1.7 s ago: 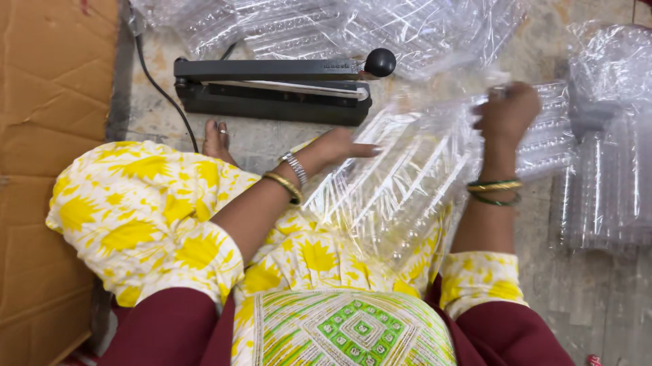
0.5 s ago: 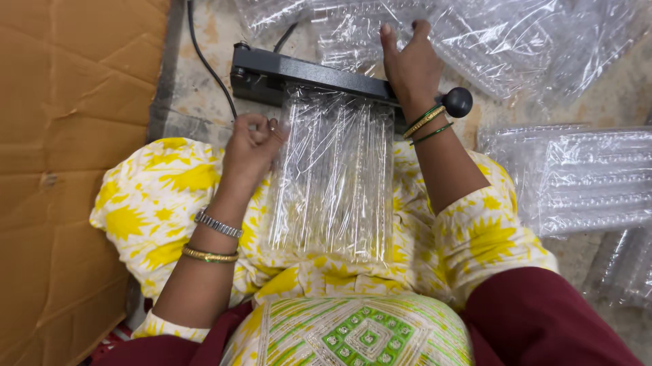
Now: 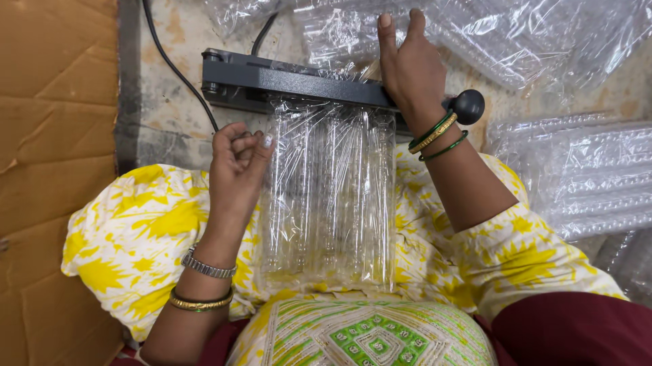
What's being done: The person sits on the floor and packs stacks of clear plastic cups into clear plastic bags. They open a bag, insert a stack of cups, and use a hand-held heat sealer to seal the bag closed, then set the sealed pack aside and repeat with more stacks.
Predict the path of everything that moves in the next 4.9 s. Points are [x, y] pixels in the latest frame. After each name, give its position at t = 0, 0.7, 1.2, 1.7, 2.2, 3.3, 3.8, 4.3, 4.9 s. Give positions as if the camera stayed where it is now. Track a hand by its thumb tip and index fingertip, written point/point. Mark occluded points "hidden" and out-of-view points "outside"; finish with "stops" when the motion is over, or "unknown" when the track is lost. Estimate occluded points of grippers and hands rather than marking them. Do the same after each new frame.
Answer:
black heat sealer: [326, 89] [336, 115] [350, 136] stops
clear bag of cup stacks: [329, 193] [331, 178] [328, 201] hidden hidden hidden hidden hidden hidden
clear bag of cup stacks: [586, 178] [586, 178] [586, 178] [586, 178] [586, 178] [349, 129] [320, 141] [434, 170] [400, 172]
left hand: [268, 143]/[245, 126] [296, 146]/[270, 115] [283, 161]/[276, 133] [220, 150]/[229, 146] [271, 137]/[271, 126] [306, 182]/[284, 146] [252, 214]/[238, 202] [366, 242]/[349, 205] [395, 174]/[376, 184]
right hand: [385, 19]/[419, 10] [384, 81]/[421, 43] [373, 227]/[384, 176] outside [517, 209]/[560, 195] [421, 200]/[440, 157] [391, 223]/[406, 179] unknown

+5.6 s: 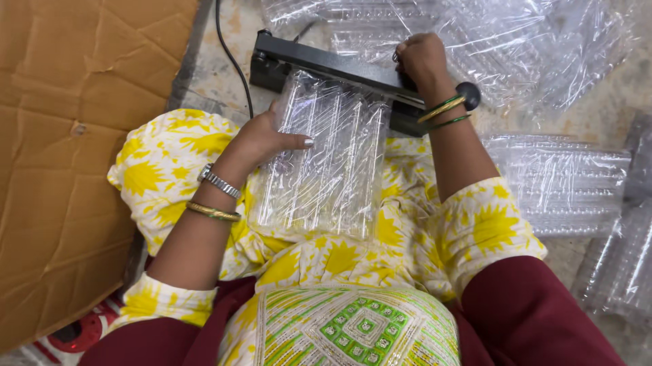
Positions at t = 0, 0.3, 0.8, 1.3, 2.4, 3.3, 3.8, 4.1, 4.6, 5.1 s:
black heat sealer: [348, 79] [338, 78] [353, 83] [340, 76] [363, 81] stops
clear bag of cup stacks: [555, 188] [555, 188] [555, 188] [555, 188] [555, 188] [554, 183] [502, 160] [377, 133] [379, 133] [338, 125]
left hand: [305, 145]/[290, 110] [305, 119]/[278, 109] [314, 118]/[282, 83] [314, 125]/[271, 81] [267, 97]/[273, 104] [320, 123]/[316, 110] [418, 185]/[433, 138] [333, 134]/[322, 103] [360, 117]/[361, 103] [329, 87]/[310, 78]
right hand: [394, 39]/[394, 50] [395, 41]/[408, 46] [402, 46]/[412, 53] [399, 34]/[419, 23] outside [504, 213]/[526, 202] [622, 190]/[647, 179] [444, 139]/[453, 114] [401, 168]/[466, 84] [363, 120]/[375, 91]

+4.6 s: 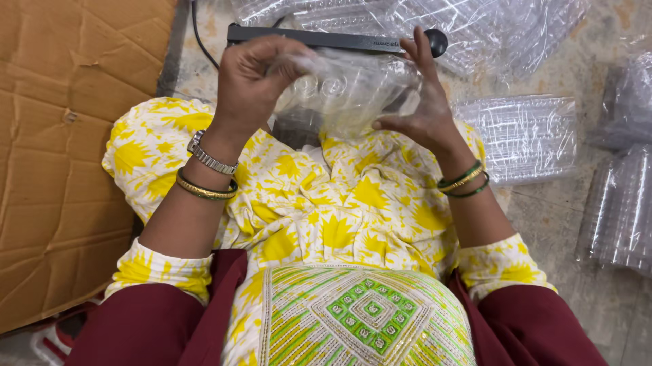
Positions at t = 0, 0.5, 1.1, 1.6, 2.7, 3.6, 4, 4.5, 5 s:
black heat sealer: [331, 43] [331, 43] [331, 43] [331, 43] [312, 60] [319, 63] [324, 55] stops
clear bag of cup stacks: [341, 94] [305, 83] [437, 142] [370, 154] [322, 164] [312, 152] [313, 136] outside hidden
left hand: [312, 69]/[312, 58] [278, 42]/[260, 34] [402, 130]/[393, 116] [353, 133]/[334, 143] [288, 115]/[263, 101] [291, 116]/[264, 88] [287, 115]/[270, 91] [222, 80]/[234, 80] [251, 83]/[261, 78]
right hand: [370, 129]/[410, 35] [324, 82]/[330, 54] [572, 30]/[575, 57] [413, 75]/[417, 69] [335, 23]/[357, 36] [330, 17]/[361, 10] [324, 110]/[371, 65] outside [466, 169]/[500, 135]

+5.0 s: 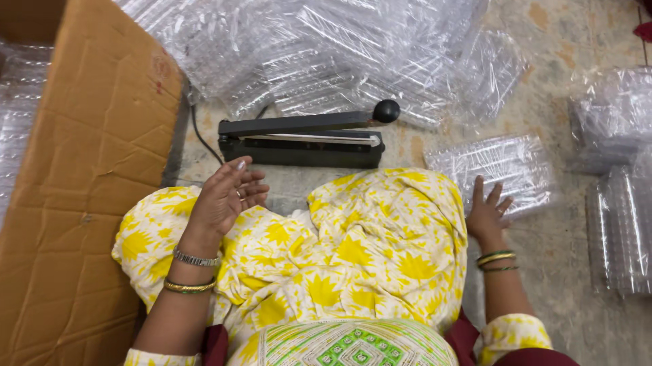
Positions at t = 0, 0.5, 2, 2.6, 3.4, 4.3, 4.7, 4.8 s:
clear bag of cup stacks: [494, 178] [494, 178] [314, 165] [281, 170] [404, 201] [301, 205] stops
left hand: [239, 168]/[248, 162] [281, 180]/[284, 173] [280, 160]/[270, 152] [244, 148]/[219, 152] [370, 179]/[365, 159] [284, 196]/[264, 180] [282, 191]/[257, 182] [279, 187]/[258, 181]
right hand: [455, 212]/[479, 176] [449, 227]/[460, 208] [382, 121]/[377, 120] [344, 137]/[349, 115] [499, 89]/[501, 96] [323, 111]/[335, 109] [325, 121]/[333, 121] [326, 122]/[332, 123]

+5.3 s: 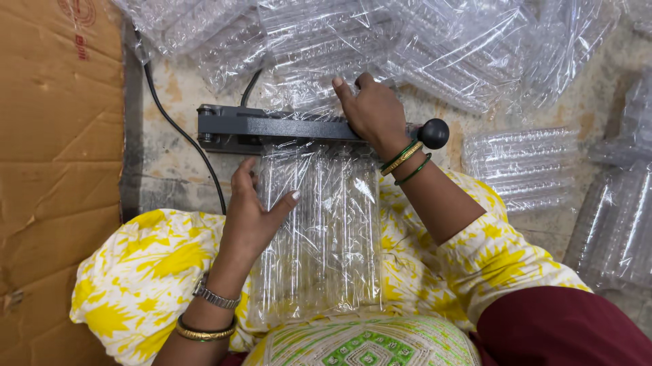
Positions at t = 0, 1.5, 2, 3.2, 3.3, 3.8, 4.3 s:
black heat sealer: [311, 129] [326, 142] stops
clear bag of cup stacks: [522, 170] [522, 170] [522, 170] [348, 163] [338, 175] [316, 155] [318, 167]
left hand: [295, 196]/[250, 158] [176, 200]/[175, 177] [227, 184]/[224, 170] [316, 208]/[290, 189] [308, 208]/[281, 191] [270, 204]/[264, 201] [266, 219]/[247, 225]

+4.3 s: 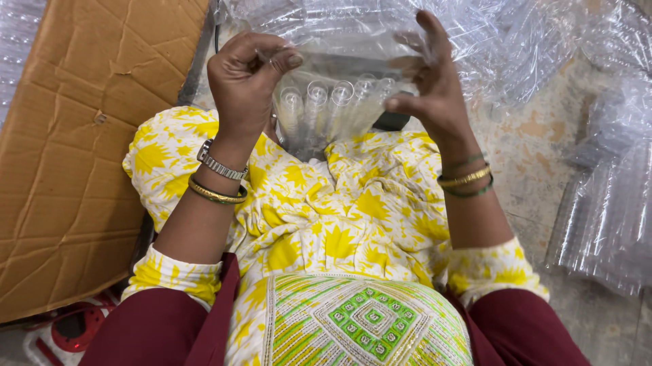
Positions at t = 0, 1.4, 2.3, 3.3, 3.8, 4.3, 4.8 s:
black heat sealer: [341, 71] [341, 71] [326, 91] [330, 80] stops
clear bag of cup stacks: [331, 97] [359, 161] [323, 164] [322, 157] [318, 148] hidden hidden
left hand: [296, 58]/[285, 53] [340, 149]/[325, 147] [300, 136]/[276, 116] [304, 131]/[283, 109] [283, 130]/[283, 114] [229, 102]/[237, 99] [314, 110]/[319, 107]
right hand: [388, 99]/[415, 33] [409, 73]/[411, 68] [358, 72]/[367, 76] [362, 51]/[376, 37] [358, 131]/[374, 103] unknown

